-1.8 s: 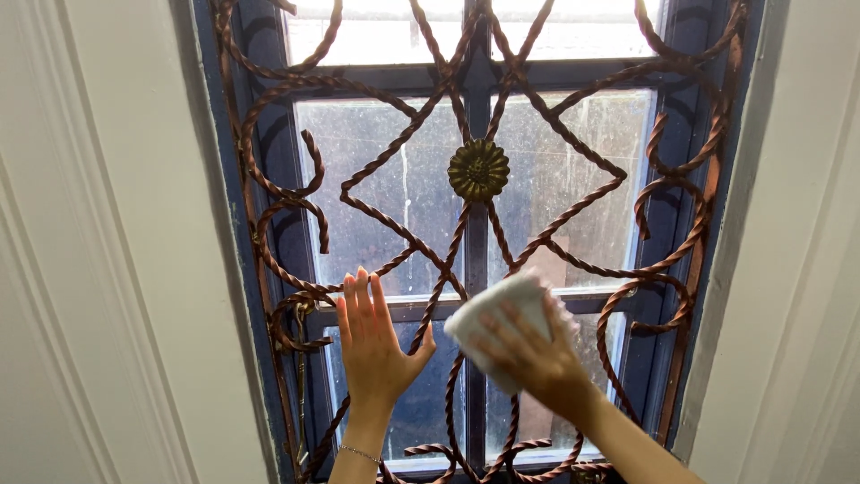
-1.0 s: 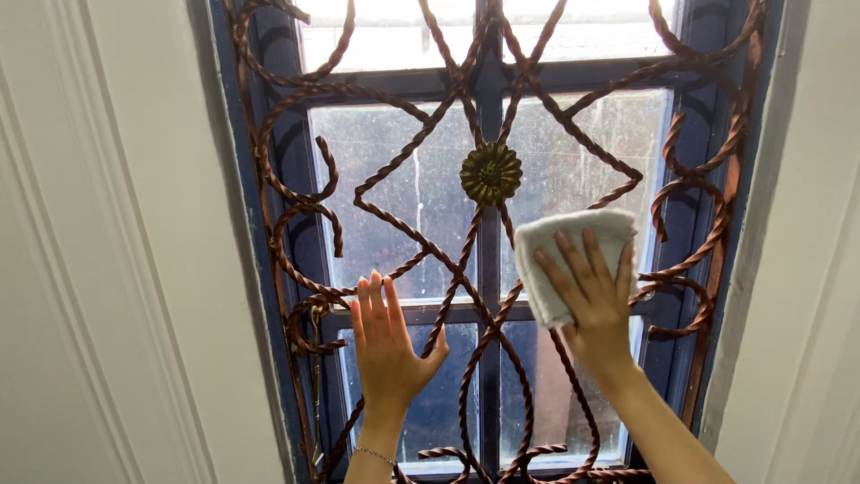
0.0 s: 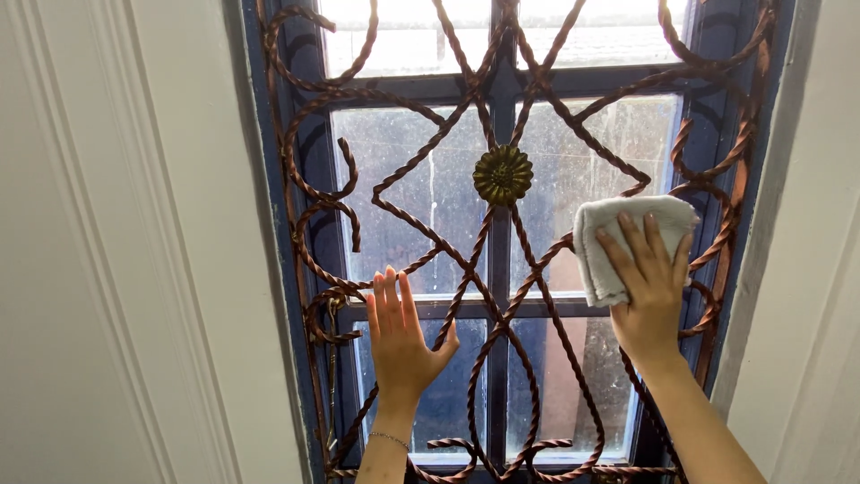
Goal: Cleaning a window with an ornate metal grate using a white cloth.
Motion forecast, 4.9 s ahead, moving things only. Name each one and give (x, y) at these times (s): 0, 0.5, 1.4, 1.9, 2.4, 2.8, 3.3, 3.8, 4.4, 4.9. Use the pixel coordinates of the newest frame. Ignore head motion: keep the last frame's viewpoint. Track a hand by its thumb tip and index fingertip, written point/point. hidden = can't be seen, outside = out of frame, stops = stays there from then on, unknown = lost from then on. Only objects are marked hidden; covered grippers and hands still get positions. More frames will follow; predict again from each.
white cleaning cloth: (632, 247) (502, 397) (566, 287) (507, 388) (619, 250) (508, 392) (619, 242) (521, 355) (535, 318) (578, 277)
right hand: (598, 273)/(591, 240) (495, 413)/(463, 411) (554, 311)/(526, 291) (502, 392)/(466, 393) (588, 269)/(580, 239) (507, 419)/(476, 415) (590, 264)/(572, 243) (511, 383)/(482, 384) (523, 340)/(488, 342) (552, 303)/(542, 267)

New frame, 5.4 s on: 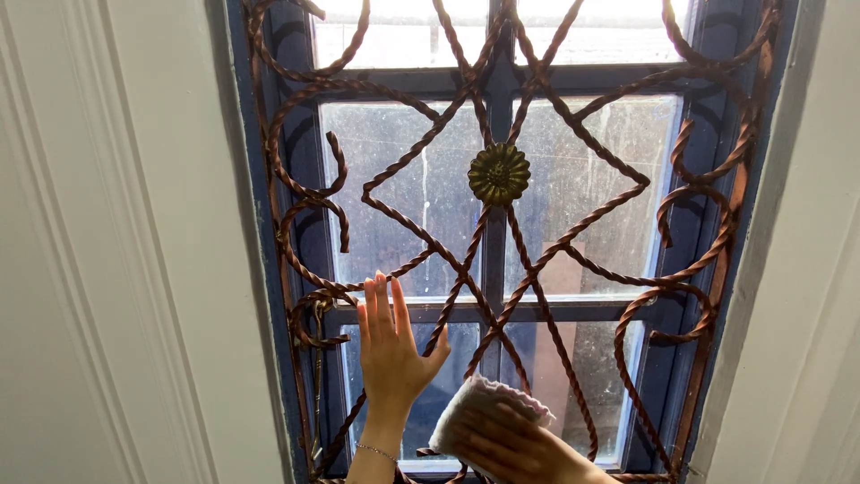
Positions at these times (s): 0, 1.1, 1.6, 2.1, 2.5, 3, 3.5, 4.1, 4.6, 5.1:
white cleaning cloth: (489, 425) (546, 302) (640, 302) (483, 421) (535, 320) (513, 353) (539, 322) (534, 326) (512, 370) (541, 311)
right hand: (482, 453)/(453, 438) (520, 327)/(507, 291) (611, 326)/(627, 279) (471, 426)/(455, 418) (508, 335)/(497, 321) (492, 373)/(474, 363) (509, 332)/(492, 323) (515, 337)/(489, 328) (502, 397)/(473, 396) (513, 345)/(507, 304)

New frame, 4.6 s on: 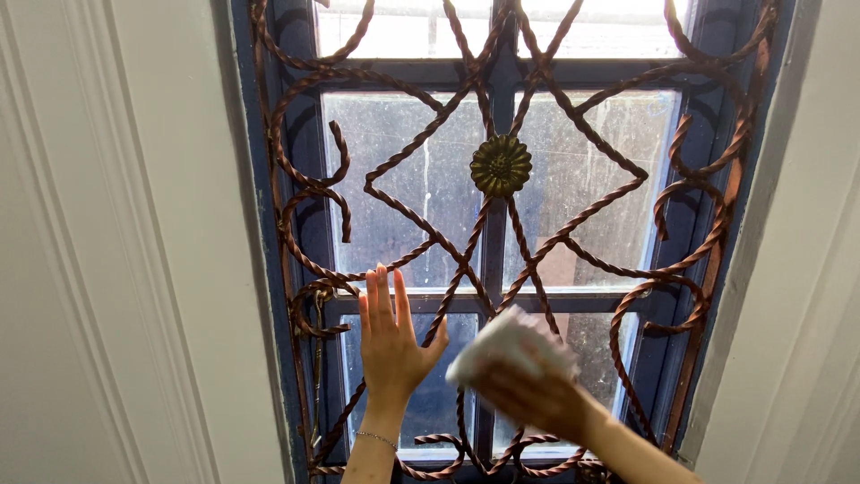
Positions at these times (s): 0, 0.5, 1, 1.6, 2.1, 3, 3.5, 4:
white cleaning cloth: (511, 360) (539, 302) (512, 350) (511, 364) (559, 291) (495, 398) (573, 278) (495, 418)
right hand: (500, 387)/(472, 386) (511, 336)/(506, 295) (502, 372)/(476, 361) (498, 388)/(480, 372) (533, 317)/(528, 302) (500, 397)/(478, 387) (535, 303)/(536, 270) (484, 420)/(466, 404)

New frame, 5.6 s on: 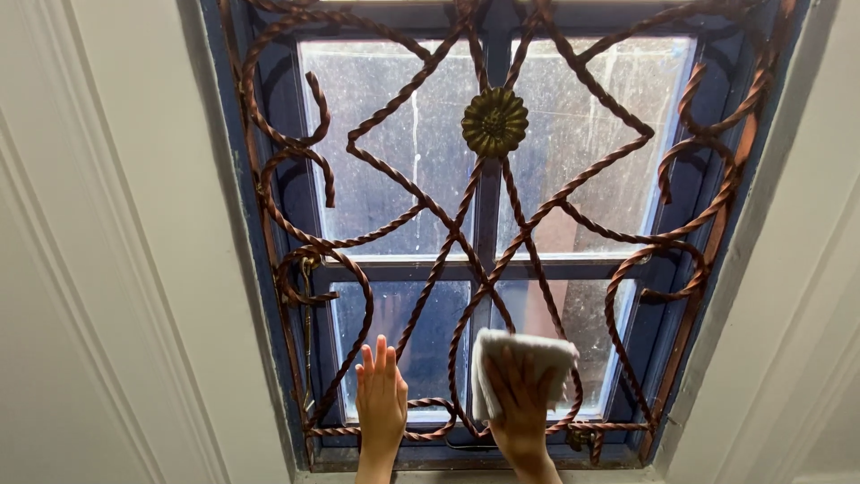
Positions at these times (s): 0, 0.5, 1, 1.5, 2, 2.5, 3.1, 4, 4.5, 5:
white cleaning cloth: (521, 374) (518, 378) (515, 382) (512, 386) (516, 445) (514, 348) (518, 383) (497, 327) (611, 197) (505, 340)
left hand: (397, 373)/(386, 348) (401, 373)/(395, 347) (403, 373)/(398, 346) (400, 373)/(396, 345) (400, 372)/(396, 344) (400, 371)/(394, 343) (397, 370)/(382, 340) (398, 282)/(373, 238) (396, 284)/(375, 242) (385, 283)/(376, 243)

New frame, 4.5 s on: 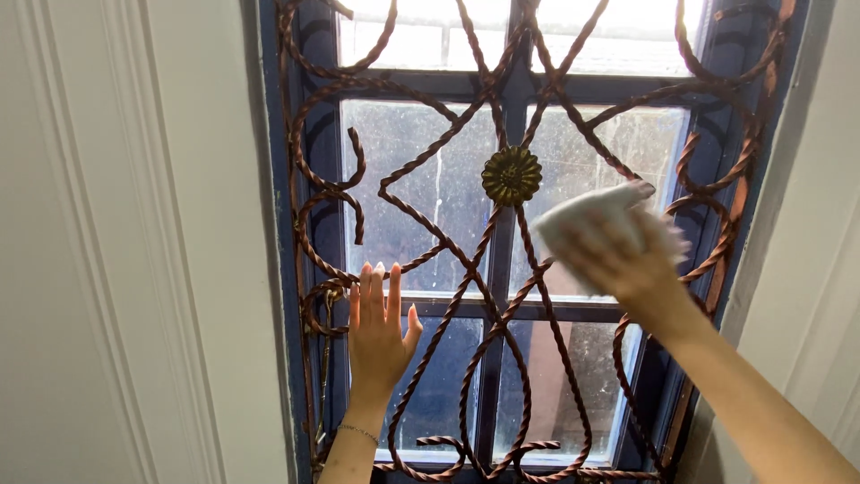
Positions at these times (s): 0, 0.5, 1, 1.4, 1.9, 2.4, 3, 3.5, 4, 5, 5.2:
white cleaning cloth: (607, 235) (511, 366) (557, 285) (533, 314) (492, 364) (518, 246) (491, 352) (588, 259) (541, 357) (511, 385) (563, 302)
left hand: (409, 310)/(393, 269) (399, 309)/(394, 270) (452, 337)/(396, 271) (449, 335)/(395, 270) (439, 331)/(397, 270) (439, 341)/(395, 270) (438, 342)/(395, 270) (431, 329)/(395, 270) (429, 326)/(394, 271) (415, 317)/(390, 270) (413, 317)/(392, 271)
right hand: (576, 256)/(541, 248) (499, 379)/(466, 384) (548, 308)/(508, 313) (515, 330)/(487, 325) (501, 389)/(460, 405) (500, 255)/(468, 248) (483, 383)/(451, 381) (564, 276)/(538, 257) (526, 386)/(499, 381) (502, 413)/(469, 411) (539, 309)/(506, 303)

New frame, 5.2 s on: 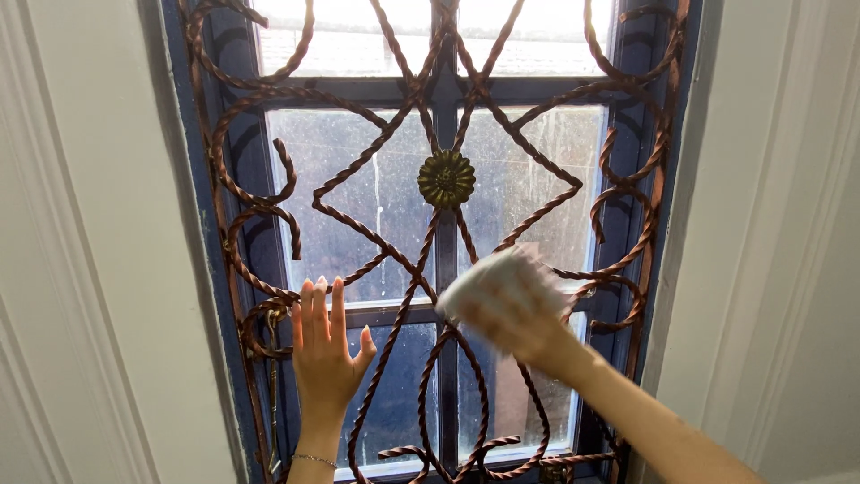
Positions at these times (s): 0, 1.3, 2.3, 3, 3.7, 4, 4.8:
white cleaning cloth: (504, 296) (483, 324) (447, 285) (410, 276) (407, 279) (446, 333) (374, 288)
left hand: (363, 327)/(337, 283) (467, 343)/(475, 307) (420, 277)/(423, 229) (477, 319)/(419, 251) (420, 298)/(431, 258) (442, 341)/(480, 323) (383, 316)/(401, 273)
right hand: (484, 304)/(450, 303) (537, 307)/(531, 273) (551, 275)/(565, 236) stops

